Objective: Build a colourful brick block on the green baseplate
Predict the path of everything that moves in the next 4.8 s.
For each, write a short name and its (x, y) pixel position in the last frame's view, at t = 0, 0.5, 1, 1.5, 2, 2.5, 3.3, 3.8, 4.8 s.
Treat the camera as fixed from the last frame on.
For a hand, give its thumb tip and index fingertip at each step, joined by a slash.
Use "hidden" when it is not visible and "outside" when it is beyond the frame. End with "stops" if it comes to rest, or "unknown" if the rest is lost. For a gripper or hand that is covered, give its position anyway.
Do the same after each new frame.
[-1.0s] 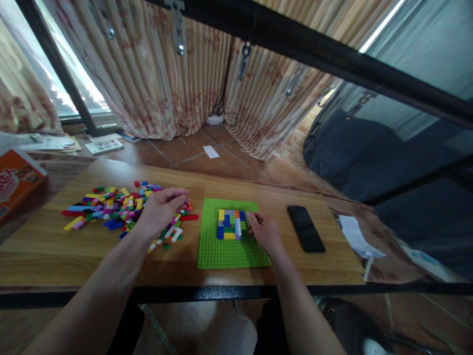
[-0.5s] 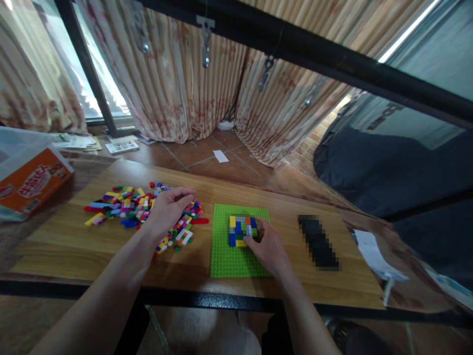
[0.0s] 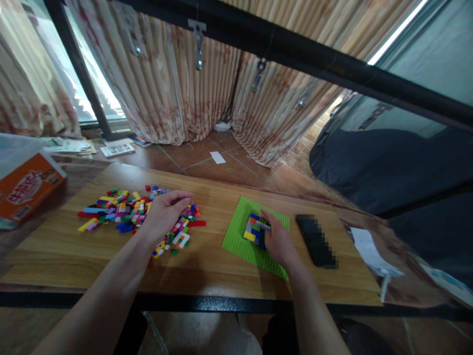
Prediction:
green baseplate with brick block: (256, 236) (240, 239) (238, 239) stops
small red brick: hidden hidden hidden hidden (180, 205) (226, 223) (246, 219) stops
left hand: (196, 200)/(194, 196) (180, 195)/(181, 190) (131, 180)/(133, 177) (167, 225)/(166, 223) (184, 214)/(184, 213) (224, 221)/(222, 221) (223, 231)/(226, 227) (224, 231)/(226, 228) (210, 213)/(212, 213)
right hand: (269, 233)/(259, 210) (249, 232)/(241, 211) (244, 232)/(236, 210) (249, 223)/(242, 209) (250, 219)/(245, 211) (231, 226)/(225, 222) (248, 221)/(243, 220) (246, 218)/(242, 221) (272, 205)/(262, 208)

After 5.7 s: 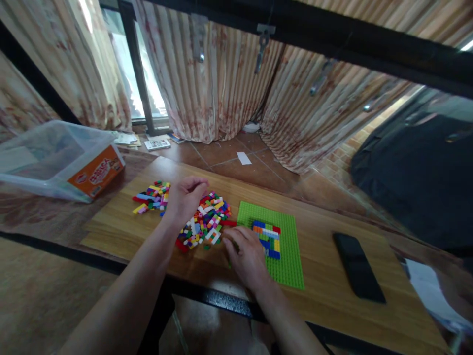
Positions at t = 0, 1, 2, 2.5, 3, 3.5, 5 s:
left hand: (209, 186)/(211, 184) (215, 191)/(217, 189) (216, 192)/(220, 191) (218, 193)/(221, 194) (218, 193)/(220, 194) (220, 196)/(222, 197) (207, 189)/(211, 189)
right hand: (225, 238)/(221, 234) (245, 224)/(237, 220) (282, 235)/(280, 238) (287, 232)/(282, 235) (282, 230)/(279, 238) (283, 230)/(279, 239) (247, 242)/(260, 219)

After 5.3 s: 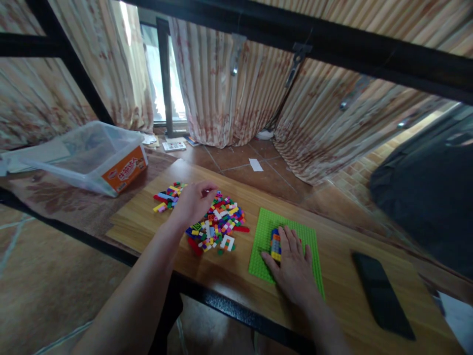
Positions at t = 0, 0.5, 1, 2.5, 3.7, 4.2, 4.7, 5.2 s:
left hand: (217, 191)/(219, 192) (189, 228)/(201, 226) (199, 220)/(205, 218) (230, 221)/(228, 228) (274, 255)/(274, 251) stops
right hand: (266, 251)/(279, 229) (266, 248)/(276, 230) (271, 246)/(277, 233) (273, 244)/(273, 231) (298, 253)/(293, 243) (297, 252)/(290, 244) (302, 249)/(296, 243) (294, 239)/(309, 234)

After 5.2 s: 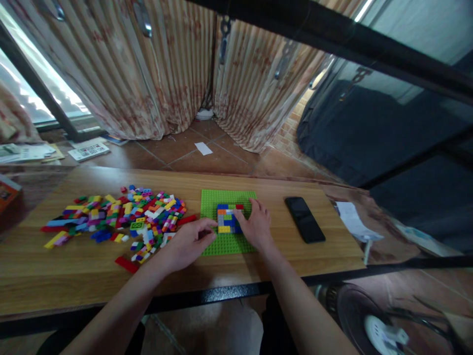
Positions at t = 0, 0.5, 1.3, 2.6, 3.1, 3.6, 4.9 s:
left hand: (216, 235)/(220, 231) (215, 236)/(219, 232) (215, 235)/(220, 230) (172, 204)/(178, 202) unknown
right hand: (236, 210)/(250, 200) (234, 211)/(246, 198) (244, 209)/(246, 201) (247, 208)/(247, 203) (258, 202)/(255, 199) (197, 234)/(189, 230) (187, 228)/(186, 226)

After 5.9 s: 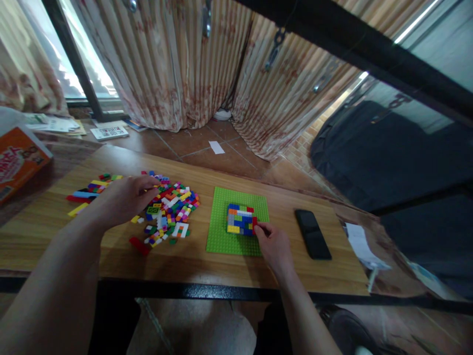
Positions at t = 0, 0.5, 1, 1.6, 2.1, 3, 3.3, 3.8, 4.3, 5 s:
lime green brick: (152, 210) (152, 210) (152, 210) (152, 210) (152, 210) hidden hidden hidden (203, 229) (250, 224)
left hand: (157, 193)/(158, 190) (157, 192)/(157, 190) (156, 193)/(157, 189) (157, 193)/(157, 190) (157, 192)/(157, 189) (146, 213)/(159, 204) (147, 215)/(158, 204) (161, 213)/(163, 208) (205, 227)/(207, 228) (213, 219)/(214, 218)
right hand: (256, 226)/(252, 225) (255, 225)/(251, 225) (252, 225)/(251, 226) (254, 223)/(250, 228) (263, 212)/(254, 218) (185, 237)/(175, 230) (185, 238)/(178, 233) (189, 235)/(181, 230) (207, 235)/(200, 221) (250, 227)/(250, 222)

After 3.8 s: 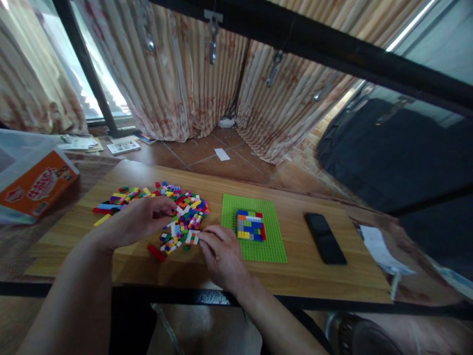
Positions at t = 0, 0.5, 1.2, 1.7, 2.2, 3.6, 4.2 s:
lime green brick: hidden (215, 235) (260, 229) stops
left hand: (175, 221)/(177, 216) (217, 233)/(218, 234) (224, 225)/(225, 224) (222, 225)/(224, 223) (223, 226)/(223, 224) (221, 227)/(223, 225) (225, 231)/(225, 230)
right hand: (202, 241)/(194, 237) (219, 240)/(212, 227) (260, 232)/(260, 227) (260, 232)/(259, 227) (260, 233)/(257, 226) (260, 223)/(265, 215) (260, 224)/(264, 214)

